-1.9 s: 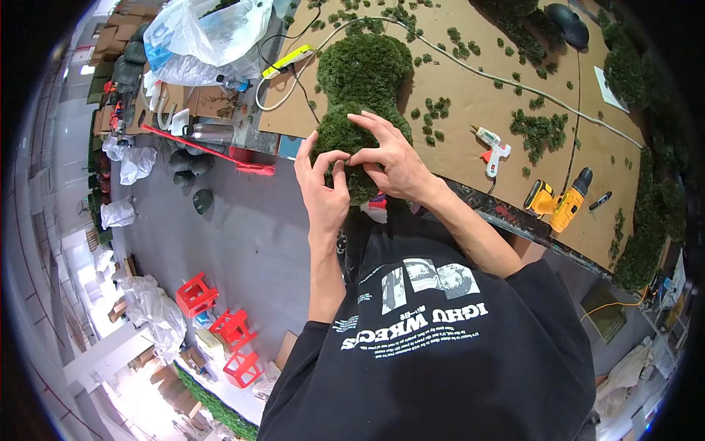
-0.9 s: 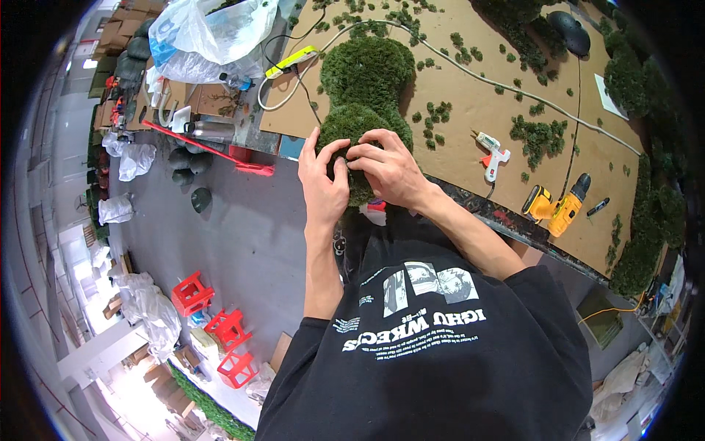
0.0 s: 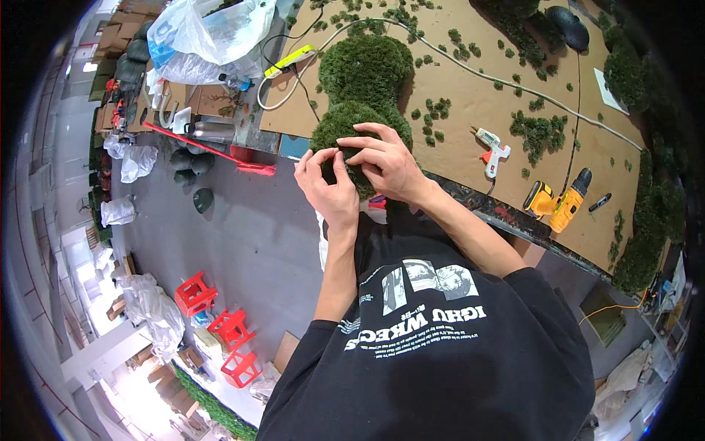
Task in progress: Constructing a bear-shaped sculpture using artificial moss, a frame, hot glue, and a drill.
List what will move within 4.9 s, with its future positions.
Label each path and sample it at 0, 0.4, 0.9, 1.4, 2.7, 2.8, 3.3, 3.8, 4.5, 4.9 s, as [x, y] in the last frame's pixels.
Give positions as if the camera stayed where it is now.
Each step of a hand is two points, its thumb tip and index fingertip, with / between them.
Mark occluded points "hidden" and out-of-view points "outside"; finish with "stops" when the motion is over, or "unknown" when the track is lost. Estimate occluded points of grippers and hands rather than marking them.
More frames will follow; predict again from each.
yellow cordless drill: [566, 203] [566, 203] [566, 203] [566, 203] [566, 203] [566, 203] [567, 203] [578, 182] [286, 173] [239, 175]
left hand: [339, 155]/[331, 151] [339, 158]/[338, 149] [339, 158]/[339, 147] [343, 168]/[347, 152] [345, 180]/[346, 154] [342, 183]/[340, 156] [342, 179]/[343, 163] [341, 182]/[344, 153] [348, 181]/[356, 161] [353, 179]/[358, 162]
right hand: [362, 162]/[354, 161] [363, 162]/[357, 161] [366, 161]/[351, 151] [369, 158]/[357, 146] [478, 210]/[480, 218] [502, 228]/[513, 232] [544, 197]/[554, 198] [568, 183]/[563, 185] [472, 202]/[459, 175] [448, 196]/[435, 170]

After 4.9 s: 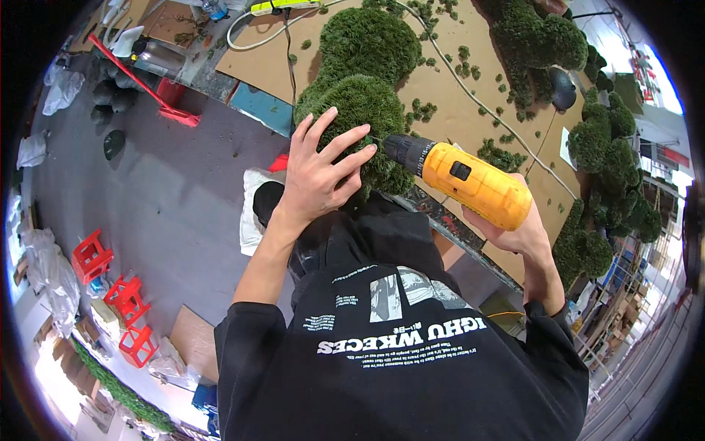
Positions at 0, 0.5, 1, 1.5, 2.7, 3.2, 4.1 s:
yellow cordless drill: [463, 179] [453, 172] [458, 175] [453, 172] [440, 171] stops
right hand: [463, 217]/[462, 190] [467, 215]/[467, 190] [467, 224]/[462, 194] [467, 216]/[467, 190] [467, 212]/[466, 174] [472, 202]/[475, 173] [478, 201]/[464, 166]

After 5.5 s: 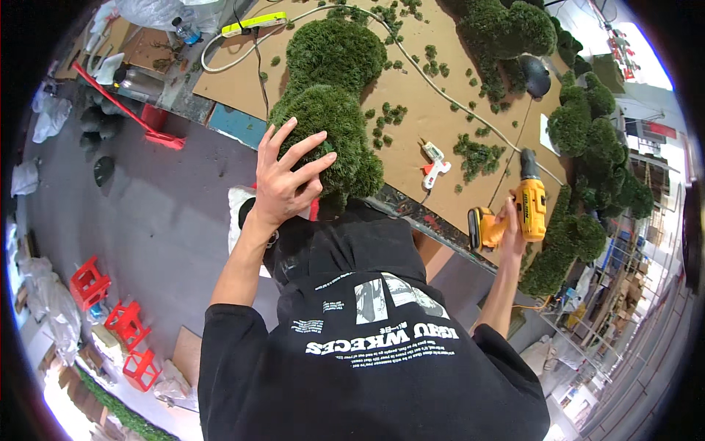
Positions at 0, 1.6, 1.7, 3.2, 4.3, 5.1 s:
yellow cordless drill: [527, 205] [502, 219] stops
white hot glue gun: [436, 161] [434, 155] [434, 156] [379, 182] [378, 178] [415, 168]
right hand: [507, 199]/[511, 189] [427, 164]/[430, 169] [427, 165]/[428, 170] [368, 204]/[372, 196] [370, 201]/[377, 197] [405, 193]/[402, 184]

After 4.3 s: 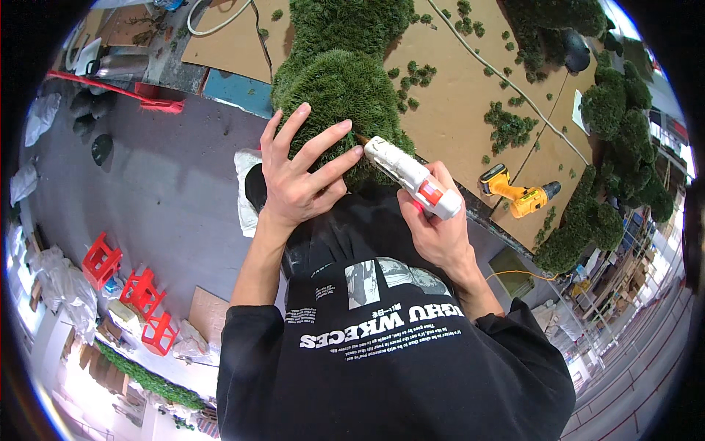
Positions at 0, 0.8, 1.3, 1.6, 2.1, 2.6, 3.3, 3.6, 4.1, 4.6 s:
white hot glue gun: [411, 175] [459, 172] [462, 131] stops
small artificial moss tuft: [393, 73] [393, 73] [393, 73] [393, 73] [396, 69] [462, 125] [392, 123] [387, 134] [368, 142] [364, 145]
left hand: [335, 168]/[358, 153] [331, 165]/[356, 150] [320, 163]/[349, 145] [316, 163]/[344, 145] [315, 163]/[346, 142] [318, 164]/[345, 145] [330, 164]/[351, 144] [332, 163]/[353, 143] [335, 163]/[357, 145] [338, 163]/[356, 146]
right hand: [399, 196]/[407, 191] [441, 193]/[437, 179] [451, 135]/[447, 141] [445, 108]/[446, 106] [387, 74]/[390, 63] [469, 116]/[457, 119] [386, 124]/[390, 114] [385, 130]/[377, 117] [373, 129]/[365, 125] [372, 127]/[374, 129]

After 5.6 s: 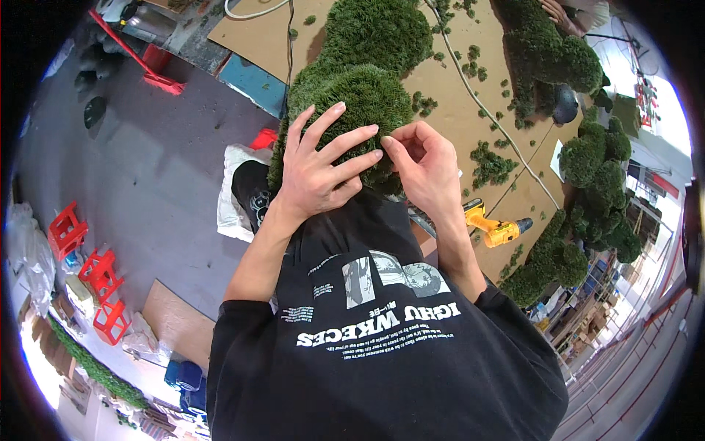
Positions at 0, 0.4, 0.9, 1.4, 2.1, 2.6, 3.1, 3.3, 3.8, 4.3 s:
left hand: [353, 167]/[372, 154] [355, 169]/[373, 156] [352, 167]/[372, 156] [378, 153]/[356, 148] [357, 146]/[359, 134] [349, 145]/[352, 133] [349, 144]/[351, 134] [348, 145]/[351, 135] [255, 115]/[257, 99] [282, 107]/[281, 86]
right hand: [387, 140]/[391, 143] [386, 141]/[393, 144] [387, 140]/[390, 143] [384, 128]/[390, 139] [376, 128]/[394, 142] [371, 138]/[395, 141] [367, 139]/[393, 137] [365, 141]/[392, 135] [434, 134]/[427, 137] [405, 136]/[387, 139]

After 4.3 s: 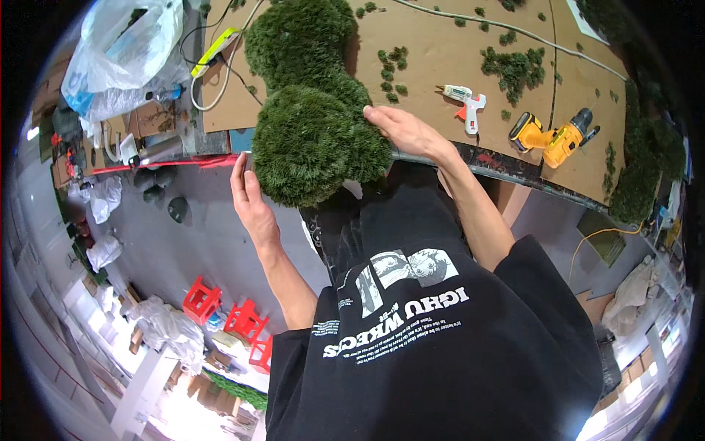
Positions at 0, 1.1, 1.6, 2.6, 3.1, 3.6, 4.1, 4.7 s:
left hand: [245, 172]/[243, 153] [372, 201]/[356, 163] [374, 197]/[355, 161] [358, 155]/[359, 149] [351, 162]/[357, 138] [348, 165]/[357, 131] [348, 165]/[368, 155] [352, 172]/[354, 163]
right hand: [367, 113]/[370, 119] [368, 149]/[363, 130] [359, 151]/[364, 126] [364, 149]/[359, 130] stops

